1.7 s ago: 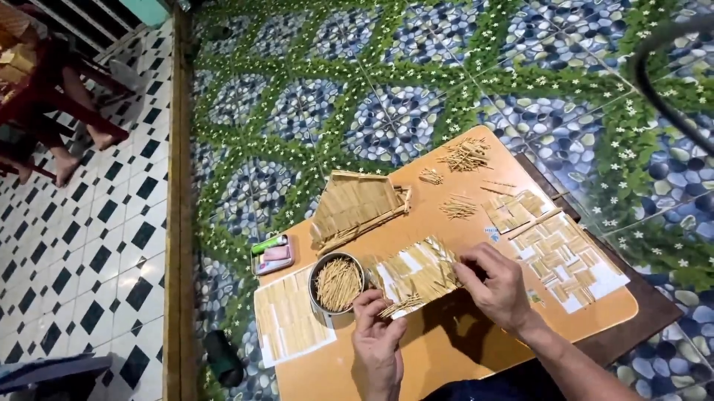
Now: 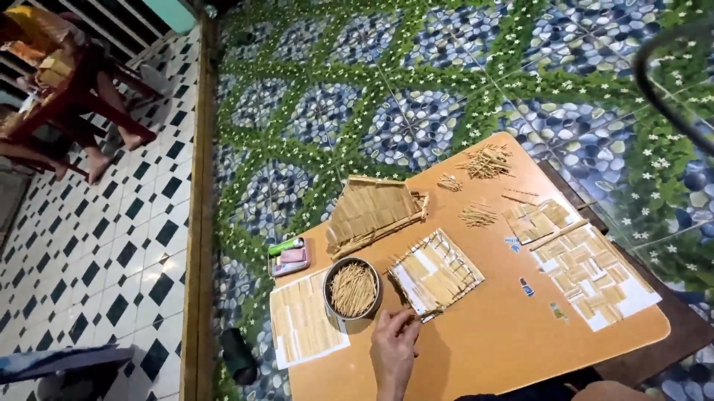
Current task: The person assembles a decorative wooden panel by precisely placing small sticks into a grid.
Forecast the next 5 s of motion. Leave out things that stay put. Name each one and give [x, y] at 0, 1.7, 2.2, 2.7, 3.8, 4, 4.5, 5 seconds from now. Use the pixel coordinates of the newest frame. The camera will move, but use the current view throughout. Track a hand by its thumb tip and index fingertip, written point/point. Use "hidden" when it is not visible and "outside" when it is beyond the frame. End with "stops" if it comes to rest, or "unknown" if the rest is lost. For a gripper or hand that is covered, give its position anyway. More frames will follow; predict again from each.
thin wooden stick: hidden [369, 336] [403, 340] [436, 344] [432, 321] [436, 319] stops
left hand: [417, 324]/[416, 315] [367, 313]/[373, 310] [430, 355]/[432, 350] [424, 345]/[422, 336] [425, 329]/[422, 317] [426, 326]/[423, 319] [430, 323]/[427, 323] [431, 323]/[427, 324]

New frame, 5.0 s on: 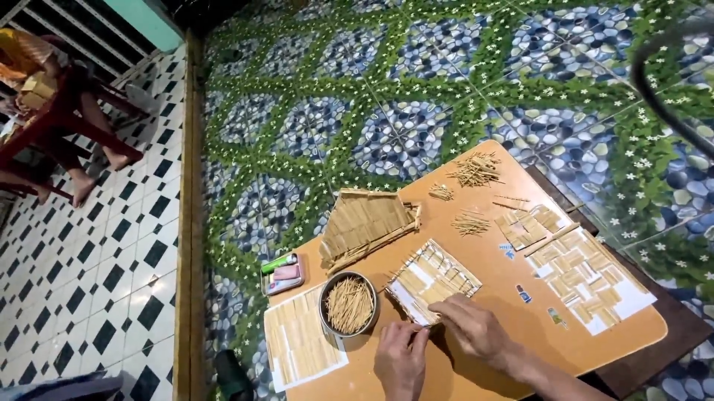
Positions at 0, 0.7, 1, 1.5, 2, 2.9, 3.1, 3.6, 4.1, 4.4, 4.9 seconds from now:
left hand: [425, 331]/[421, 332] [425, 330]/[422, 333] [425, 330]/[422, 332] [425, 329]/[421, 331] [425, 330]/[421, 332] [426, 329]/[422, 330] [429, 332]/[425, 319] [435, 327]/[435, 324] stops

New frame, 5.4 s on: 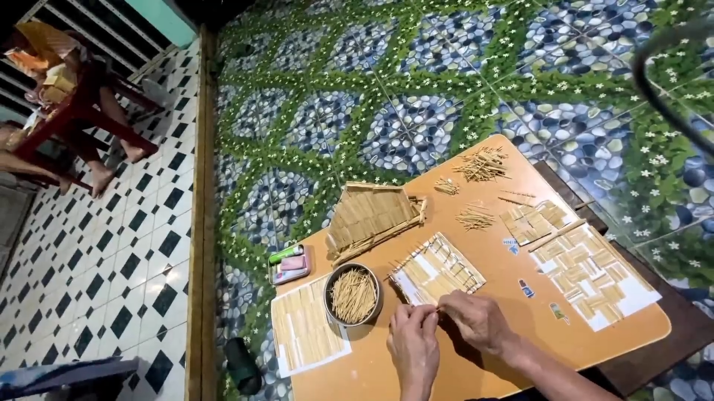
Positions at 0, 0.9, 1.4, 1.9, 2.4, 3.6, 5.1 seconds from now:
round metal bowl of sticks: [353, 295] [353, 295] [353, 295] [353, 295] [353, 295] [353, 295] [307, 311]
left hand: [433, 315]/[435, 315] [421, 326]/[423, 324] [418, 327]/[422, 324] [417, 327]/[416, 312] [414, 330]/[418, 322] [417, 328]/[413, 314] [316, 343]/[315, 337]
right hand: [445, 309]/[442, 306] [450, 314]/[450, 315] [451, 315]/[453, 318] [450, 315]/[447, 314] [446, 313]/[446, 311] [451, 307]/[446, 306] [445, 311]/[442, 303]

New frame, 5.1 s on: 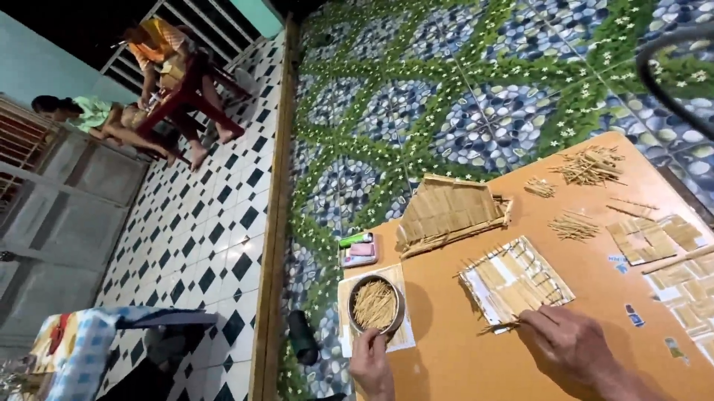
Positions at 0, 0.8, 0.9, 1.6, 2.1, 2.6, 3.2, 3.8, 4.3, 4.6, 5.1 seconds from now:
round metal bowl of sticks: [376, 304] [397, 309] stops
thin wooden stick: hidden hidden hidden hidden hidden [396, 330] [481, 354] [497, 359] [465, 322] [467, 334] [476, 339]
left hand: [381, 337]/[380, 330] [368, 338]/[354, 317] [372, 341]/[359, 318] [399, 319]/[397, 317] [392, 317]/[394, 314] [389, 317]/[394, 312] [475, 341]/[467, 329] [484, 347]/[485, 344] [389, 323]/[390, 321] [390, 317]/[389, 318] [400, 321]/[402, 323]
right hand: [526, 327]/[523, 317] [528, 326]/[525, 317] [529, 325]/[524, 315] [527, 325]/[524, 318] [527, 320]/[523, 311] [524, 318]/[521, 313] [527, 347]/[528, 344] [518, 348]/[518, 349] [467, 330]/[462, 324] [472, 338]/[469, 334] [482, 340]/[479, 339]

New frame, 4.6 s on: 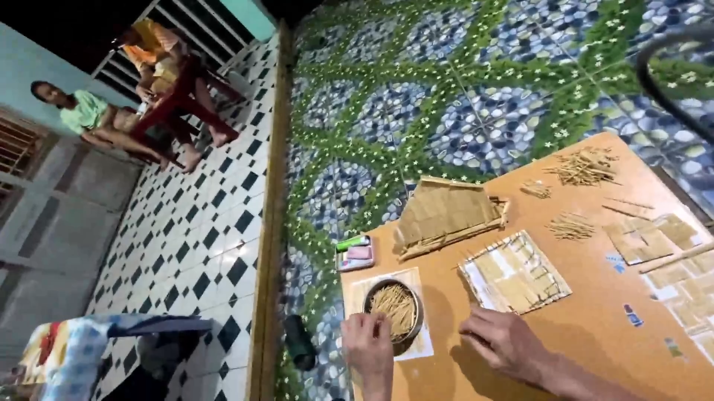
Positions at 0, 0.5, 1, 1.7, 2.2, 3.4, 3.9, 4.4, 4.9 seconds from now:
square woven panel with stick border: [514, 275] [514, 275] [514, 275] [514, 275] [514, 275] [507, 269] [507, 279] [503, 282] [499, 289]
thin wooden stick: [462, 333] [471, 338] [473, 336] [489, 351] [504, 346] hidden hidden hidden hidden
left hand: [386, 317]/[385, 318] [396, 321]/[398, 322] [391, 318]/[393, 320] [485, 358]/[486, 364] [493, 353]/[495, 353] [476, 318]/[471, 307] [471, 326]/[475, 308] [470, 340]/[460, 313] [471, 345]/[455, 326]
right hand: [467, 336]/[465, 333] [477, 339]/[474, 338] [480, 338]/[476, 335] [497, 353]/[492, 350] [514, 342]/[520, 344] [533, 292]/[537, 293] [541, 289]/[541, 293] [562, 299]/[557, 301] [567, 315]/[562, 320]

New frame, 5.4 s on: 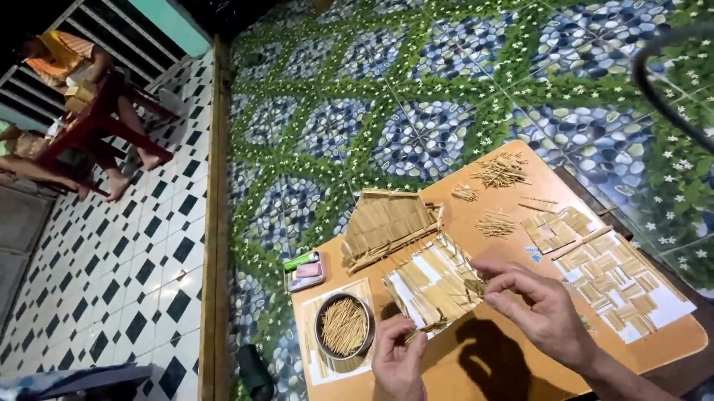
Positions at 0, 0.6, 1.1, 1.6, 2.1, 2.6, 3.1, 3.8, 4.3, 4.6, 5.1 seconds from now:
square woven panel with stick border: [436, 284] [446, 291] [446, 289] [447, 288] [449, 289] stops
left hand: [424, 340]/[416, 328] [435, 340]/[432, 336] [430, 349]/[424, 334] [438, 345]/[426, 329] [434, 339]/[434, 329] [440, 333]/[438, 332] [441, 334]/[439, 332] [444, 335]/[440, 331] [442, 334]/[440, 332] [444, 333]/[439, 332] [446, 331]/[438, 325]
right hand: [492, 304]/[489, 306] [476, 312]/[480, 317] [449, 307]/[453, 315] [457, 310]/[449, 314] [453, 317]/[457, 322] [458, 333]/[459, 329] [462, 338]/[460, 333] [453, 334]/[456, 331] [459, 340]/[457, 333] stops

